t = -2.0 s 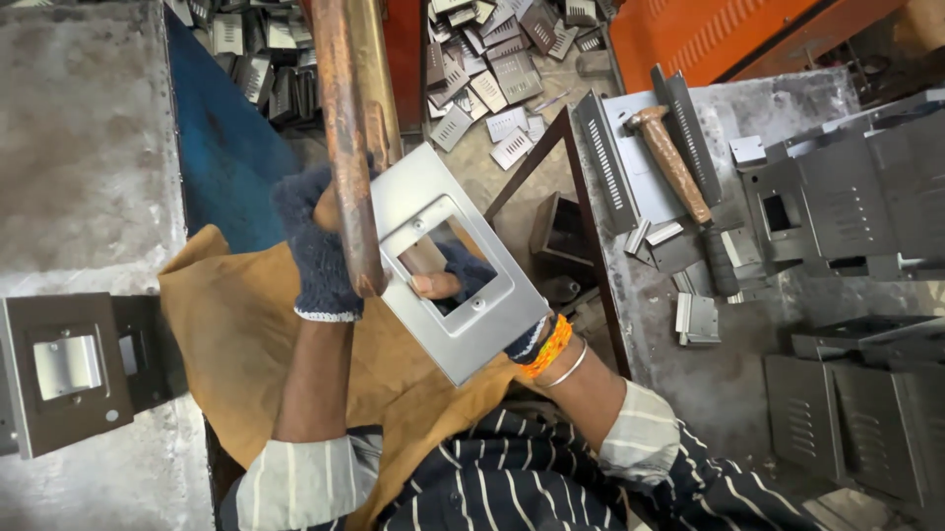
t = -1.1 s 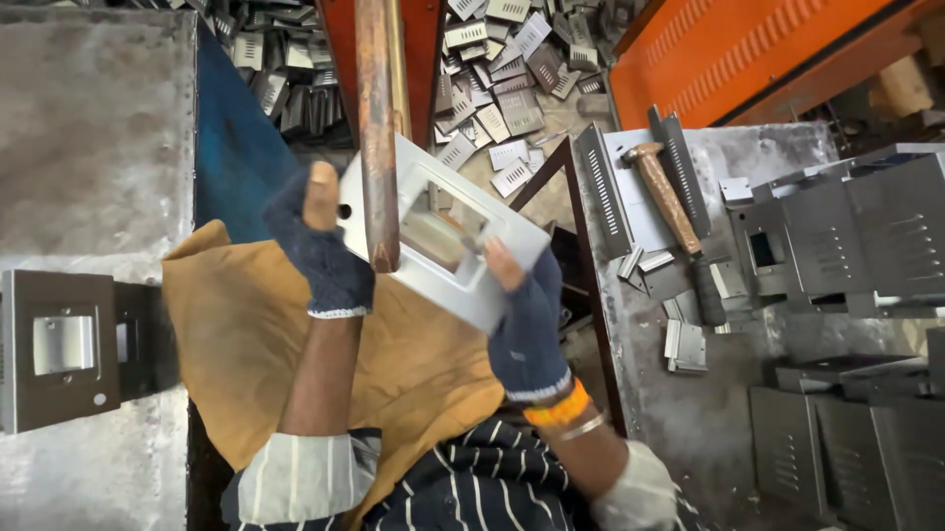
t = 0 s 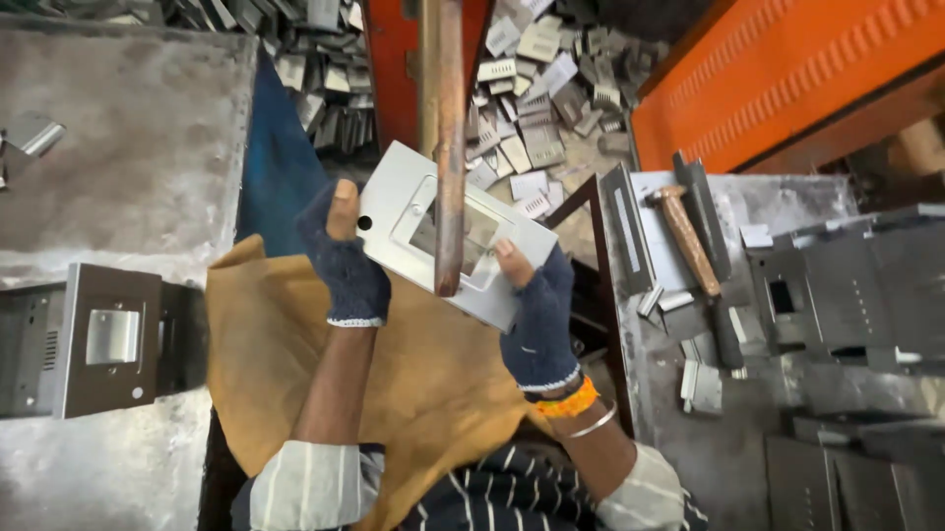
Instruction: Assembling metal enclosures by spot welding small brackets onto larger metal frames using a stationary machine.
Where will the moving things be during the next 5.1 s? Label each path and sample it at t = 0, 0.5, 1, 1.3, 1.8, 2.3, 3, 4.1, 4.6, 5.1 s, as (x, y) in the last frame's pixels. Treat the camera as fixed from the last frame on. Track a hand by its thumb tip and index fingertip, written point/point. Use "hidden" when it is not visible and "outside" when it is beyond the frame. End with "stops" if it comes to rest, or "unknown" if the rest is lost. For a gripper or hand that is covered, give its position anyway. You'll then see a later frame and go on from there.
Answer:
grey metal enclosure frame with window: (452, 236) (492, 274) (339, 381) (7, 308) outside hidden hidden hidden hidden hidden
grey metal enclosure frame with window: (908, 288) (908, 288) (908, 288) (908, 288) (908, 288) (908, 288) (910, 289) (466, 352) (478, 265) (400, 243)
small metal bracket: (440, 239) (491, 279) (325, 450) (98, 342) outside hidden hidden hidden hidden hidden
left hand: (344, 192)/(356, 208) (328, 205)/(385, 205) (239, 362)/(266, 408) outside outside (555, 334)/(554, 329) (605, 346)/(608, 331) (310, 328)/(358, 306) (410, 199)/(410, 189) (463, 195)/(462, 182)
right hand: (506, 249)/(508, 232) (560, 269)/(542, 251) (376, 429)/(392, 397) (315, 421)/(318, 348) (405, 368)/(401, 337) (637, 301)/(638, 293) (924, 303)/(944, 294) (630, 333)/(556, 305) (559, 317)/(545, 292) (680, 330)/(725, 332)

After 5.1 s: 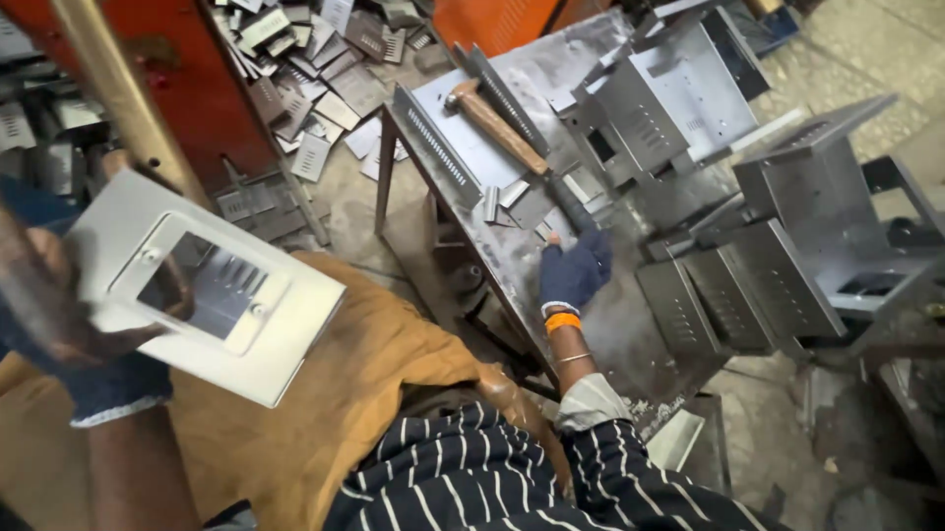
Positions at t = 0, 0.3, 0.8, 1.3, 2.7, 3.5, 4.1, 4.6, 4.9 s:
grey metal enclosure frame with window: (204, 288) (227, 279) (235, 287) (264, 299) (239, 340) (272, 320) (281, 319) stops
small metal bracket: hidden (549, 259) (537, 242) (512, 239) (277, 325) (272, 322) stops
left hand: (241, 208)/(242, 192) (250, 211)/(257, 194) (162, 222)/(189, 197) (111, 269)/(121, 243) (139, 241)/(182, 267) (182, 245)/(197, 248) (187, 252)/(201, 266) (188, 253)/(199, 254) (142, 259)/(188, 261)
right hand: (548, 235)/(584, 220) (541, 263)/(578, 246) (529, 254)/(576, 223) (518, 234)/(528, 222) (301, 311)/(275, 279) (269, 346)/(259, 331) (285, 344)/(261, 324) (287, 371)/(257, 343) (269, 342)/(249, 321)

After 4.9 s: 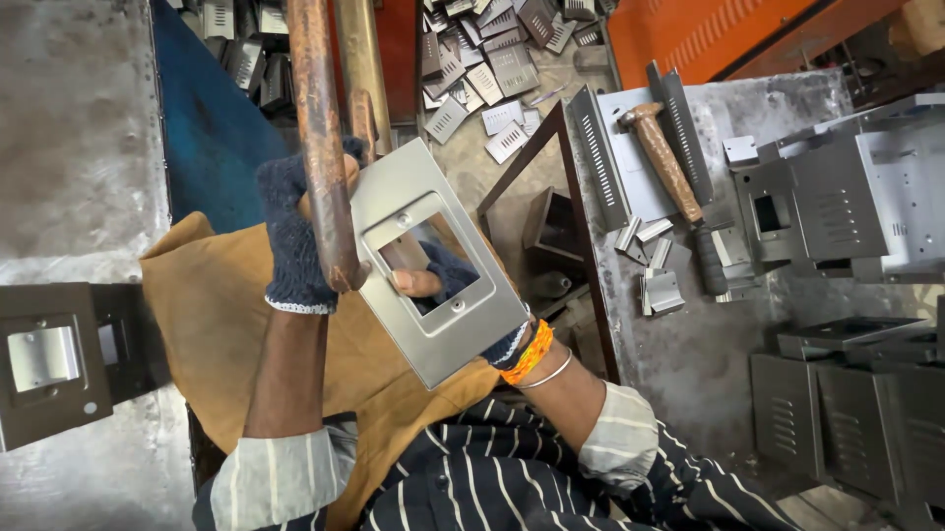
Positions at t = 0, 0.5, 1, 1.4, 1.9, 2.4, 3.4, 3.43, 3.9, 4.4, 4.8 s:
grey metal enclosure frame with window: (430, 264) (434, 268) (432, 266) (426, 266) (434, 261) (399, 220) (371, 215) (370, 210) (402, 241) (390, 415) (68, 365)
small metal bracket: (406, 257) (412, 261) (413, 254) (409, 254) (414, 249) (403, 223) (405, 218) (405, 216) (416, 231) (402, 372) (114, 340)
left hand: (308, 164)/(342, 178) (353, 185)/(346, 183) (360, 166)/(362, 177) (363, 166)/(365, 163) (348, 169)/(360, 180) (273, 154)/(295, 173) (267, 161)/(284, 195) (266, 159)/(283, 195) (251, 196)/(288, 190) (316, 317)/(337, 338) (25, 358)/(17, 366)
right hand: (403, 282)/(383, 254) (405, 281)/(389, 248) (411, 277)/(388, 254) (418, 317)/(399, 278) (424, 286)/(406, 251) (473, 241)/(471, 210) (450, 228)/(454, 193) (451, 228)/(454, 194) (492, 243)/(486, 210) (468, 349)/(468, 324) (332, 386)/(338, 310)

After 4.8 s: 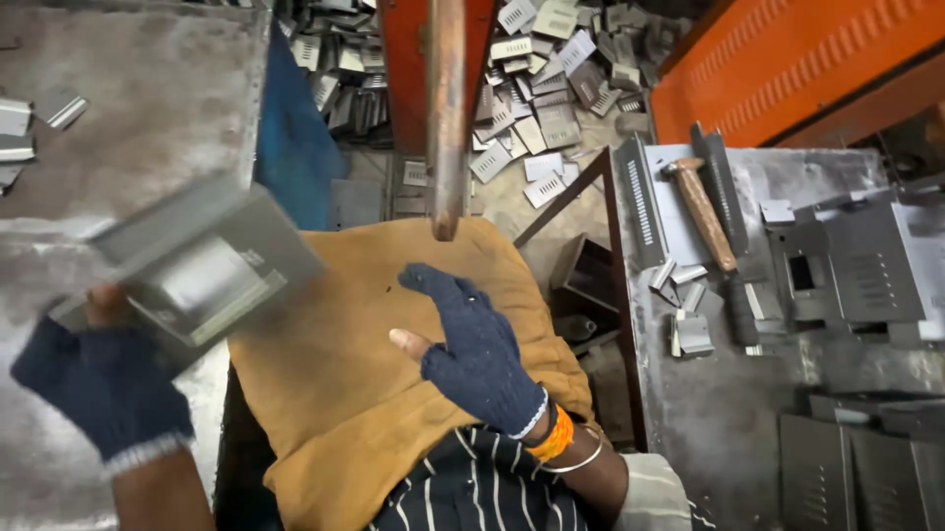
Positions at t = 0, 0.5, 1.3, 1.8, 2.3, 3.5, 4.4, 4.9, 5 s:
grey metal enclosure frame with window: (199, 273) (109, 306) hidden hidden hidden (235, 294) stops
grey metal enclosure frame with window: (938, 260) (938, 260) (938, 260) outside outside (468, 209) (438, 201) (458, 223) (457, 225)
small metal bracket: (204, 280) (184, 308) hidden hidden hidden hidden hidden hidden hidden
small metal bracket: hidden hidden hidden hidden hidden hidden (690, 303) (539, 240) (535, 224)
left hand: (136, 279)/(123, 289) (179, 355)/(166, 353) (641, 347)/(648, 341) (650, 355)/(653, 340) (659, 347)/(662, 322) (417, 155)/(411, 146) (461, 154)/(457, 149) (411, 149)/(402, 163) (400, 148)/(391, 172)
right hand: (398, 338)/(414, 271) (462, 323)/(465, 304) (857, 250)/(880, 239) outside outside (606, 244)/(572, 223) (668, 316)/(723, 291) (559, 238)/(543, 238) (518, 271)/(517, 236)

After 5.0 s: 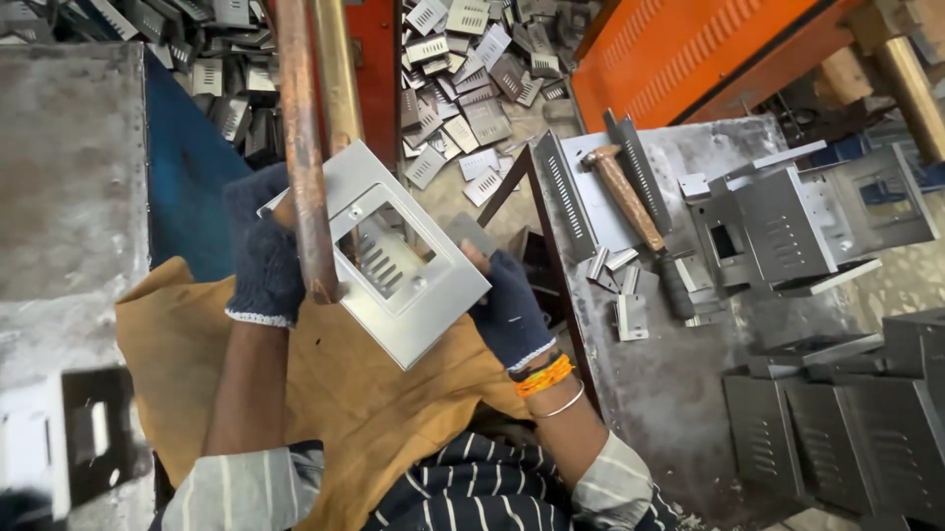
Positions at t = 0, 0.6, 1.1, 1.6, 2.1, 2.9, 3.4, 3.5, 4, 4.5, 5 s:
grey metal enclosure frame with window: (381, 254) (388, 285) (411, 282) (414, 278) (416, 281) (418, 277) (418, 285) (416, 287) (412, 256) (359, 234) (340, 229)
small metal bracket: (470, 236) (381, 289) (395, 279) (396, 275) (397, 279) (398, 276) (400, 283) (398, 285) (403, 265) (381, 254) (385, 250)
left hand: (309, 182)/(306, 208) (318, 196)/(330, 212) (316, 193)/(342, 193) (355, 185)/(356, 189) (347, 212)/(329, 201) (351, 205)/(348, 203) (350, 212)/(349, 211) (345, 216)/(347, 220) (302, 188)/(317, 186) (400, 325)/(343, 243) (364, 309)/(362, 266)
right hand: (460, 285)/(455, 250) (392, 285)/(381, 228) (390, 302)/(385, 270) (400, 327)/(387, 306) (397, 309)/(381, 285) (396, 298)/(381, 277) (396, 306)/(379, 276) (394, 310)/(379, 290) (516, 237)/(467, 254) (428, 224)/(415, 218) (416, 216)/(397, 215)

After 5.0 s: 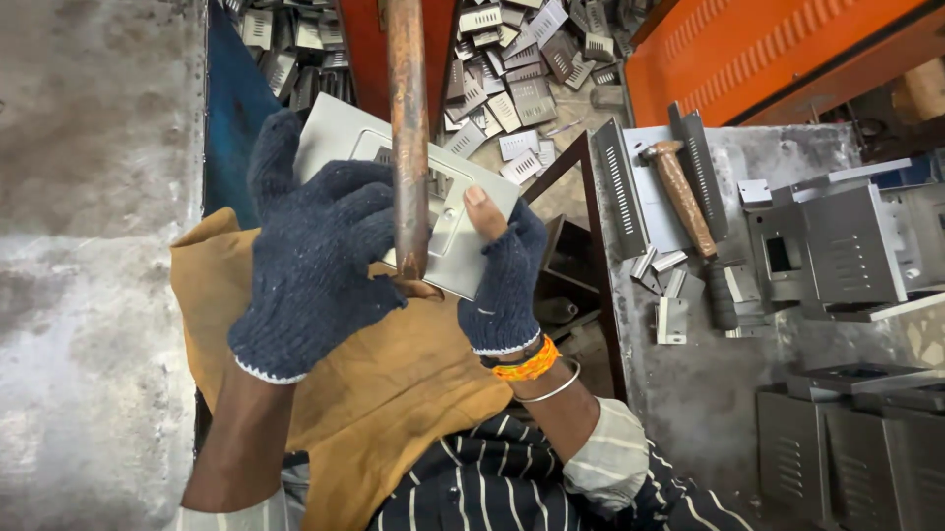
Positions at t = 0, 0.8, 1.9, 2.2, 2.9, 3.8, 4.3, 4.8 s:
grey metal enclosure frame with window: (411, 199) (439, 209) (463, 278) (445, 376) (36, 321) hidden hidden (100, 308)
grey metal enclosure frame with window: (849, 248) (849, 248) (849, 248) (849, 248) (849, 248) (849, 248) (868, 227) (659, 323)
small metal bracket: (443, 226) (447, 221) (480, 253) (461, 353) (108, 305) hidden hidden hidden
left hand: (417, 284)/(424, 241) (453, 284)/(397, 180) (292, 223)/(351, 185) (368, 342)/(387, 327) (120, 361)/(90, 358) (635, 267)/(643, 271) (585, 255)/(598, 270) (450, 256)/(524, 273)
right hand: (480, 194)/(458, 191) (505, 208)/(493, 196) (566, 240)/(541, 219) (535, 330)/(521, 323) (420, 336)/(423, 316) (759, 241)/(784, 228) (846, 248)/(864, 232) (786, 264)/(726, 251)

